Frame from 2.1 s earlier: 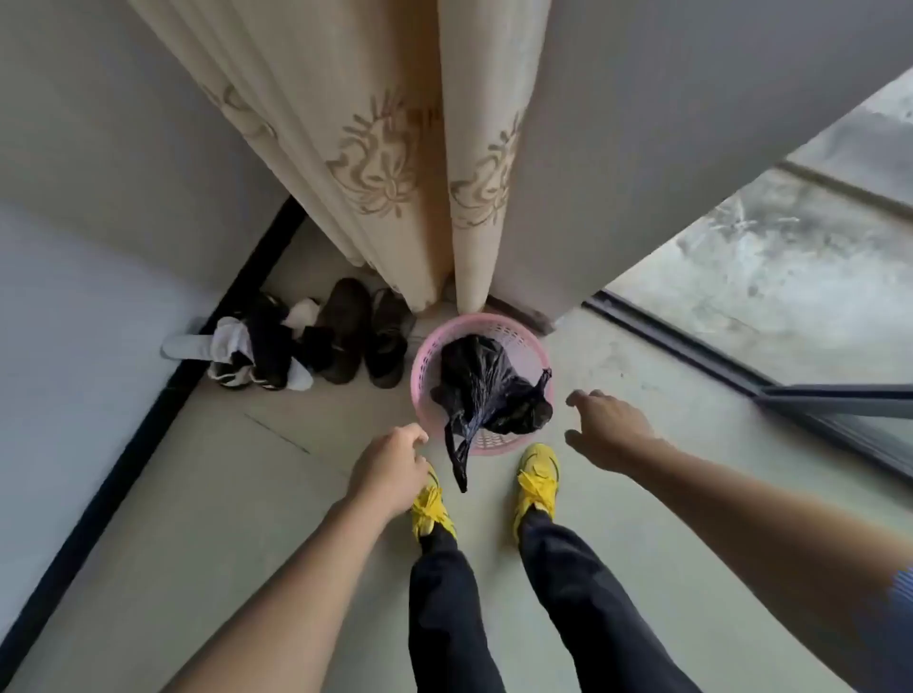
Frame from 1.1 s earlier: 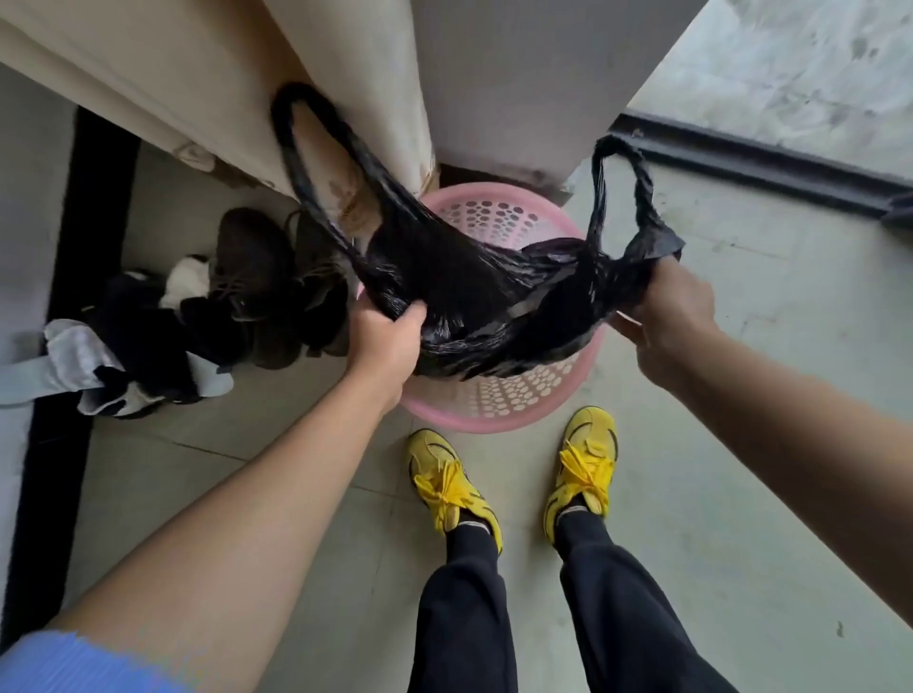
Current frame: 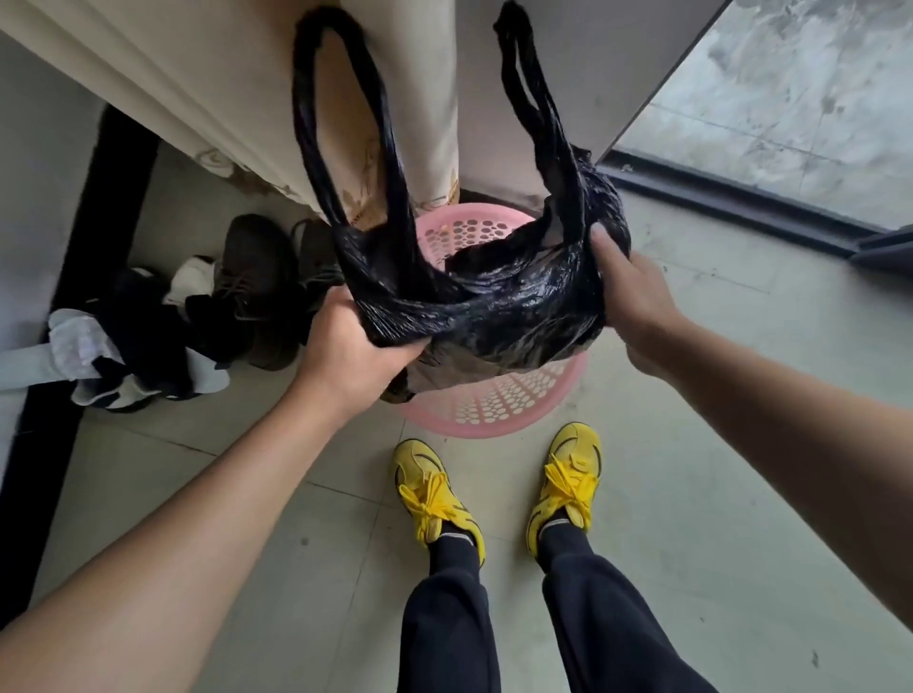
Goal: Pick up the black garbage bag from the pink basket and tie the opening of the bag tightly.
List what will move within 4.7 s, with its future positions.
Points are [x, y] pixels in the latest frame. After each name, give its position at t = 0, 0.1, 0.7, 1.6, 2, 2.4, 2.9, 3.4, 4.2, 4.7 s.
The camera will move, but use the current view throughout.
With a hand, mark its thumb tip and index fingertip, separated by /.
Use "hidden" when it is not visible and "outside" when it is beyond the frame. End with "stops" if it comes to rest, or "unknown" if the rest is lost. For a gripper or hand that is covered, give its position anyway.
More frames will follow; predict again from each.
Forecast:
black garbage bag: [485, 303] [478, 304] [525, 338] hidden hidden hidden hidden hidden hidden hidden
left hand: [433, 334]/[402, 295] [417, 304]/[410, 288] [431, 300]/[411, 281] unknown
right hand: [587, 230]/[565, 253] [556, 250]/[541, 262] [616, 339]/[601, 294] unknown

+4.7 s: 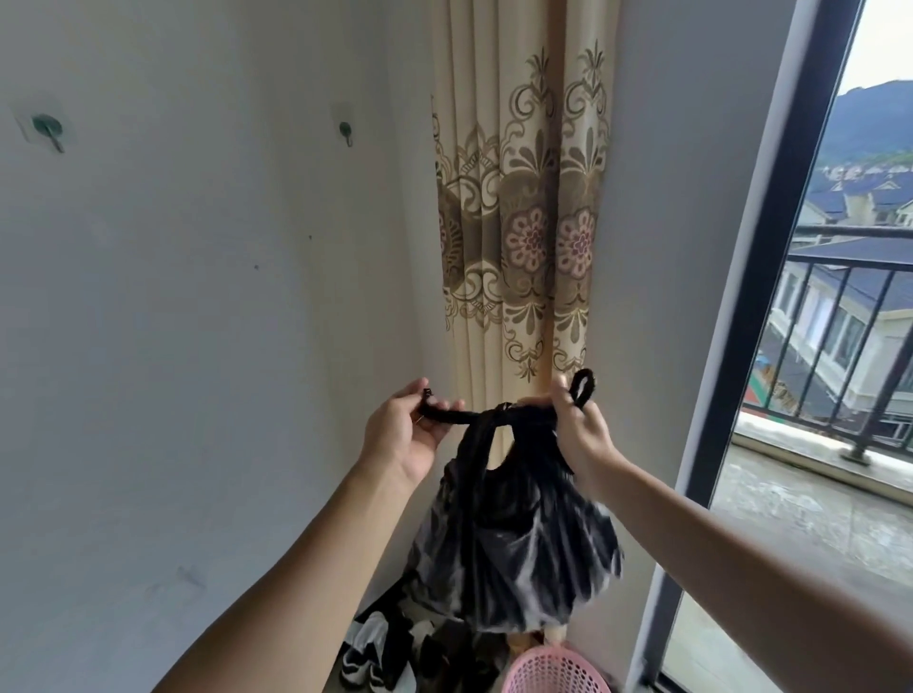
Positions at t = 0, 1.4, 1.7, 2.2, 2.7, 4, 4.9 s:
black garbage bag: [514, 536] [460, 524] [543, 568] [512, 672] outside [433, 522] [456, 524]
left hand: [423, 397]/[429, 386] [435, 441]/[435, 449] [402, 417]/[413, 414] [486, 452]/[483, 446] [437, 495]/[442, 482] [449, 436]/[451, 439] [445, 390]/[443, 378]
right hand: [560, 376]/[520, 413] [528, 428]/[518, 435] [503, 415]/[503, 434] [458, 552]/[514, 573] [464, 569]/[481, 597] [488, 418]/[490, 409] [479, 398]/[474, 393]

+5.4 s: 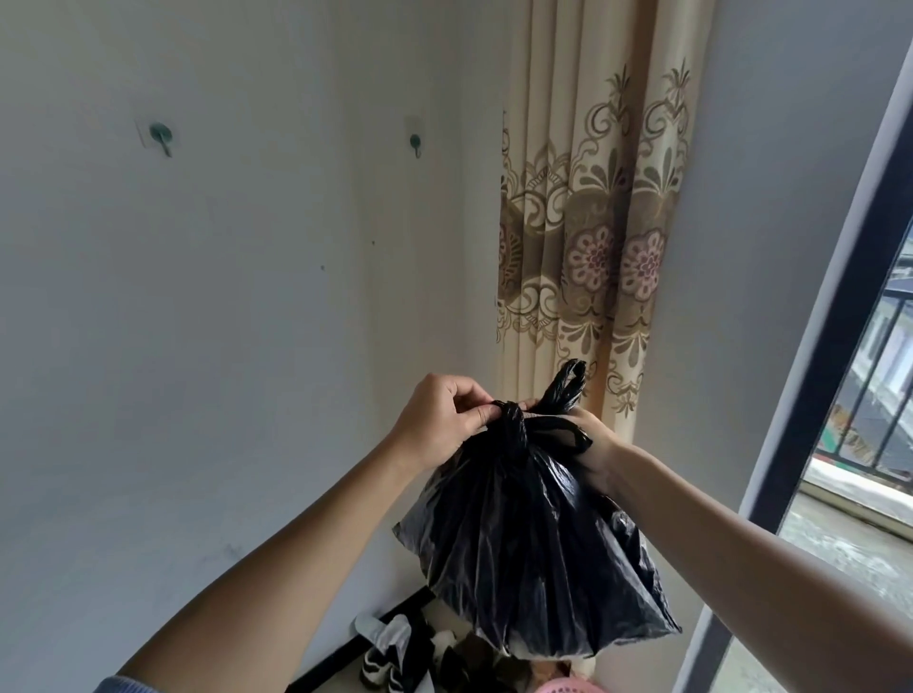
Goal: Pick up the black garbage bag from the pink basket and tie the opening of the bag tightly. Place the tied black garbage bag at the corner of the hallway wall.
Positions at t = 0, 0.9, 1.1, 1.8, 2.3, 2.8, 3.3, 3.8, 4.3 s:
black garbage bag: [528, 543] [505, 548] [491, 606] outside outside hidden hidden hidden hidden
left hand: [501, 410]/[494, 415] [455, 441]/[454, 442] [458, 470]/[458, 470] outside unknown
right hand: [511, 423]/[505, 421] [547, 396]/[537, 395] [495, 503]/[495, 489] [421, 647]/[426, 609] outside unknown

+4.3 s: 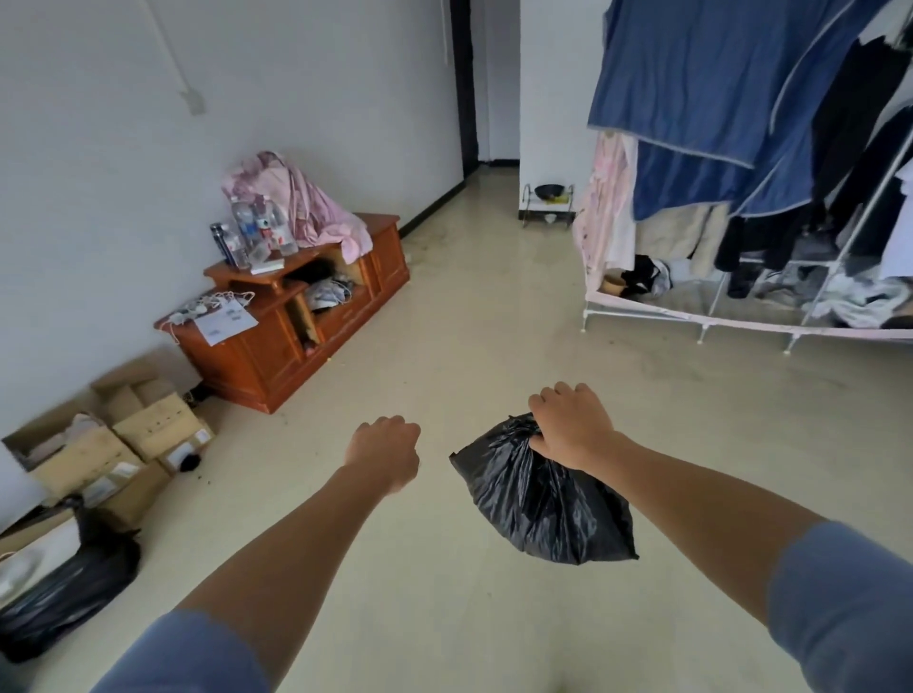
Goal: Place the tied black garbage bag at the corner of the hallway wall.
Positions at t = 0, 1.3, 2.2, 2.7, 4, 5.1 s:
black garbage bag: [542, 494] [482, 231] [480, 177] [485, 158] [484, 140] [487, 141]
left hand: [410, 444]/[411, 438] [427, 190]/[426, 192] [442, 150]/[441, 152] [448, 137]/[448, 139] [457, 122]/[457, 124] [468, 125]/[467, 127]
right hand: [527, 436]/[543, 414] [472, 193]/[477, 188] [476, 148]/[480, 146] [478, 134]/[481, 132] [480, 121]/[483, 120] [483, 124]/[485, 124]

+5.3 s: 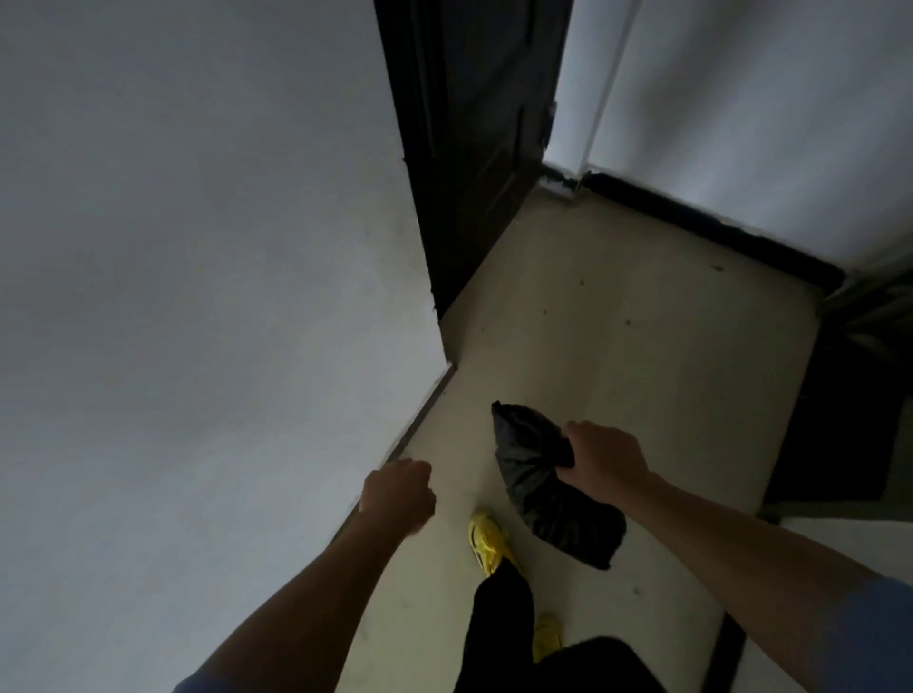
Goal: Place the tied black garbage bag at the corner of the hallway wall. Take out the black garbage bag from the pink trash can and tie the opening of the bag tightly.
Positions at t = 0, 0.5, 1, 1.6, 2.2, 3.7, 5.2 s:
black garbage bag: [549, 489] [486, 430] [473, 420] [476, 425] [476, 425] hidden hidden
left hand: [429, 485]/[426, 482] [441, 435]/[439, 437] [447, 453]/[444, 453] [451, 434]/[448, 434] outside unknown
right hand: [549, 464]/[568, 442] [486, 410]/[497, 394] [477, 421]/[477, 407] [501, 397]/[499, 386] [379, 496]/[374, 493] unknown

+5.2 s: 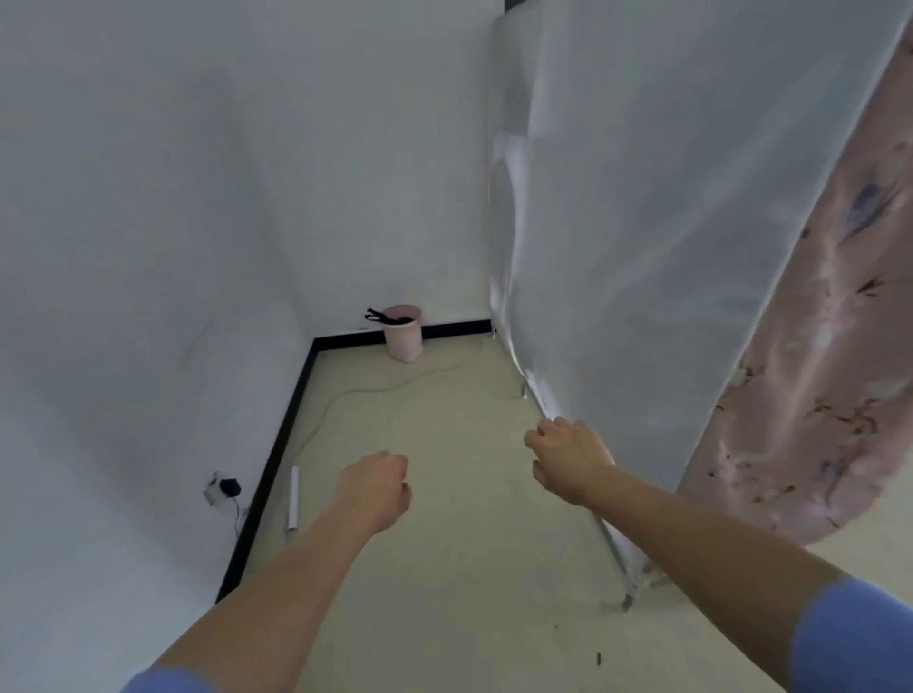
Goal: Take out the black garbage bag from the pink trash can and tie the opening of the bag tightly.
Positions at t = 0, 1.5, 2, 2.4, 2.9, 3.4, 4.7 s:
black garbage bag: [397, 319] [397, 319] [397, 319] [397, 319] [397, 319] [392, 320] [370, 233]
left hand: [402, 477]/[396, 475] [359, 251]/[356, 255] [355, 248]/[352, 253] [346, 272]/[345, 276] [349, 307]/[349, 310] [371, 318]/[371, 320] [366, 235]/[362, 234]
right hand: [536, 458]/[534, 442] [413, 242]/[414, 242] [402, 247]/[400, 247] [385, 266]/[384, 267] [383, 302]/[381, 302] [394, 325]/[398, 327] [381, 216]/[379, 219]

